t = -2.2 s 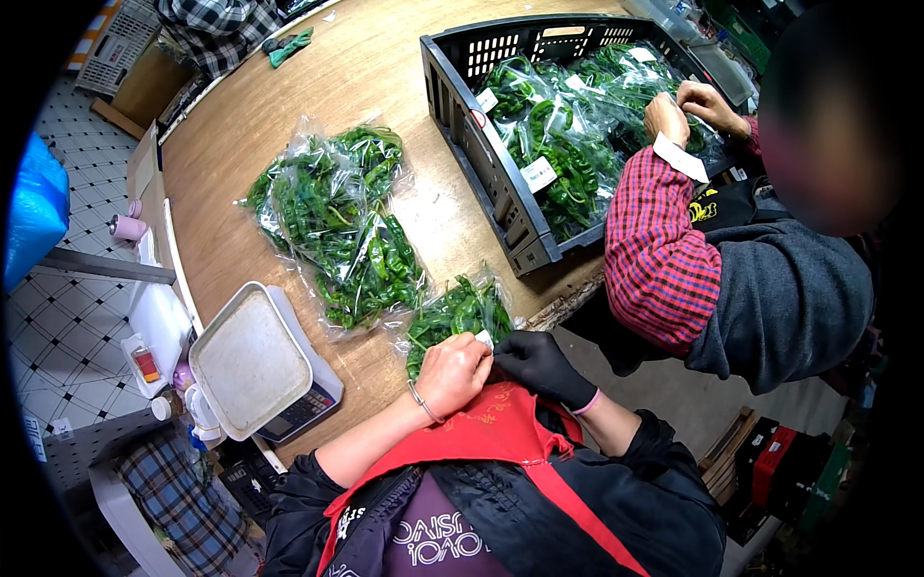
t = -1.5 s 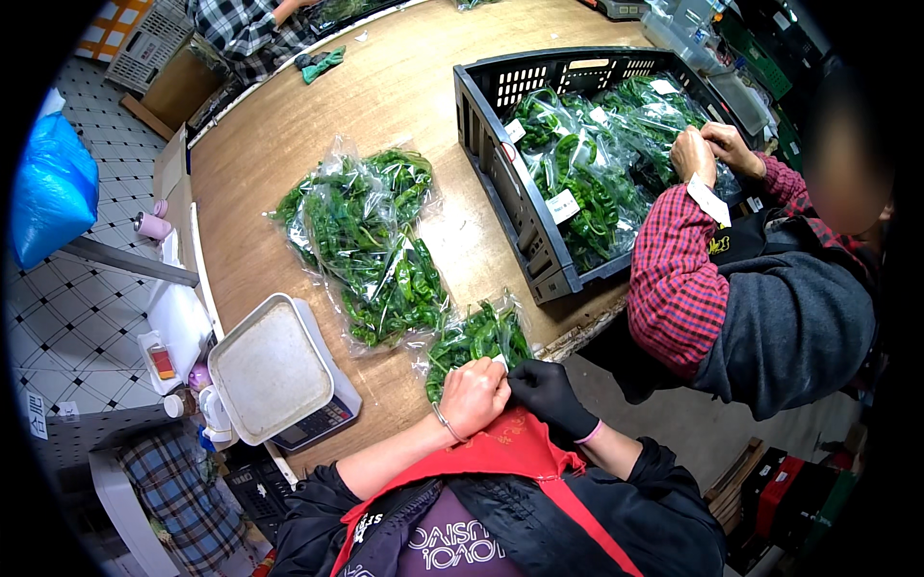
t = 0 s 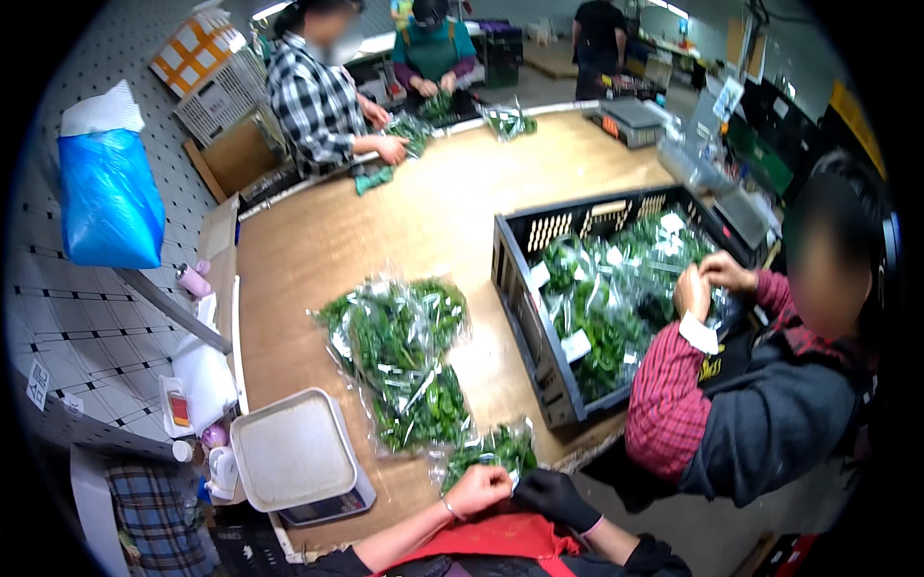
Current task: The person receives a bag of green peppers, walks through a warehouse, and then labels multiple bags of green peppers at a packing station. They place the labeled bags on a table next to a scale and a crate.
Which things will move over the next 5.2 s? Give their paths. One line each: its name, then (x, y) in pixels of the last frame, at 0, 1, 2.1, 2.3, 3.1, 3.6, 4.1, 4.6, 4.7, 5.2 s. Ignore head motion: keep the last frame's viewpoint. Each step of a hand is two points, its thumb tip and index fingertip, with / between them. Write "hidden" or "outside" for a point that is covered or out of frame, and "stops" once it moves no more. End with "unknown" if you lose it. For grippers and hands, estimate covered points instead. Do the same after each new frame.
small white label: (514, 480) (515, 476) (497, 469) (497, 467) (503, 475) (504, 474) (505, 472) (488, 467) (486, 474) (493, 471)
left hand: (509, 488)/(509, 489) (520, 481)/(513, 484) (491, 472)/(490, 477) (484, 467)/(487, 472) (503, 472)/(502, 477) (501, 474)/(498, 482) (504, 476)/(503, 477) (485, 469)/(486, 472) (483, 472)/(485, 477) (489, 478)/(487, 482)
right hand: (518, 491)/(524, 488) (517, 486)/(519, 479) (512, 478)/(519, 479) (510, 477)/(515, 480) (509, 480)/(510, 478) (511, 472)/(511, 470) (507, 479)/(511, 479) (521, 472)/(523, 474) (509, 482)/(518, 477) (498, 486)/(510, 487)

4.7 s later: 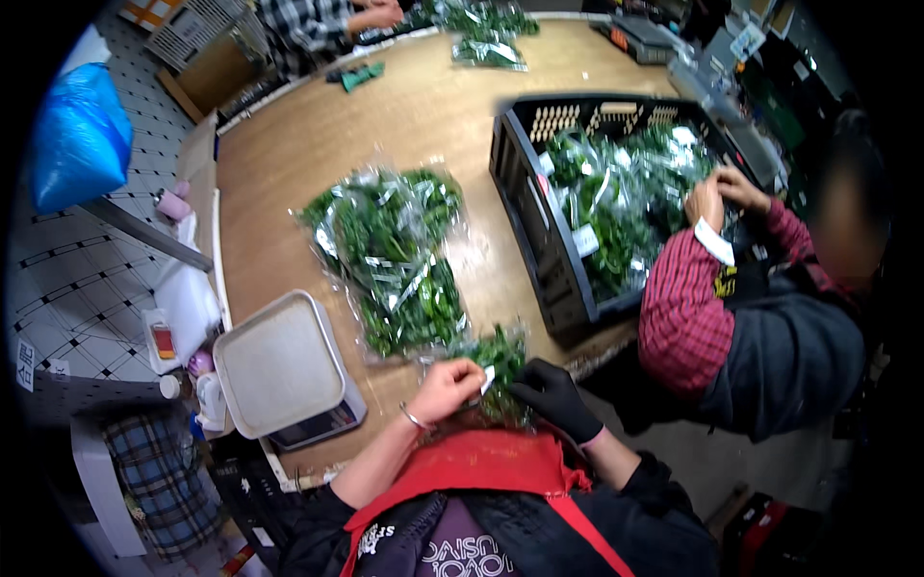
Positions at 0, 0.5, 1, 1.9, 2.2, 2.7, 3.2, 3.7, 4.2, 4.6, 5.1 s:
left hand: (483, 378)/(485, 383) (490, 384)/(487, 389) (483, 396)/(481, 398) (495, 391)/(491, 394) (494, 389)/(493, 393) (491, 389)/(490, 393) (494, 396)/(488, 398) (487, 398)/(480, 399) (481, 395)/(476, 396) (497, 390)/(487, 386) (490, 388)/(488, 395)
right hand: (511, 390)/(521, 385) (500, 394)/(512, 396) (500, 406)/(512, 403) (501, 400)/(514, 400) (503, 400)/(511, 401) (503, 403)/(509, 401) (504, 402)/(515, 403) (504, 408)/(512, 407) (504, 408)/(511, 406) (502, 410)/(510, 405) (500, 401)/(504, 400)

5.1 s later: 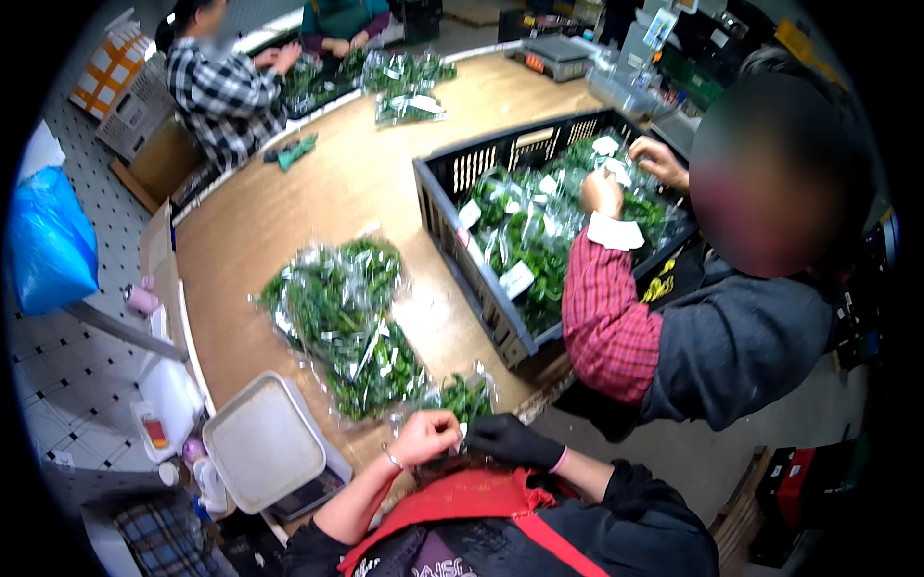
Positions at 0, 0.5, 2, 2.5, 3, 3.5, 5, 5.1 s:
clear bag of green peppers: (456, 414) (450, 419) (457, 409) (469, 386) (462, 408) (454, 420) stops
right hand: (468, 445)/(472, 443) (472, 447)/(476, 444) (468, 447)/(466, 443) (453, 423)/(458, 421) (467, 435)/(468, 433) (475, 446)/(484, 443) (455, 417)/(477, 429) (452, 420)/(475, 430)

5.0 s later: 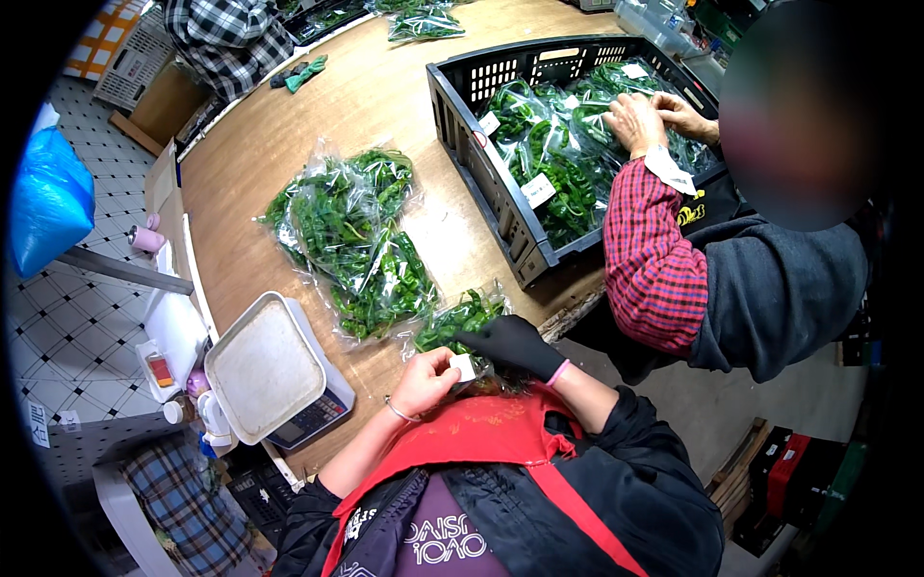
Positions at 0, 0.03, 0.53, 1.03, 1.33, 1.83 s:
small white label: (462, 366) (463, 367) (468, 362) (458, 354) (460, 343) (468, 341)
left hand: (457, 370)/(457, 371) (457, 371)/(457, 372) (469, 373)/(459, 372) (461, 372)/(460, 370) (464, 361)/(466, 360) (469, 352)/(474, 352)
right hand: (465, 336)/(488, 352) (462, 339)/(486, 353) (464, 333)/(478, 345) (466, 386)/(480, 368) (471, 370)/(477, 363) (496, 355)/(499, 345)

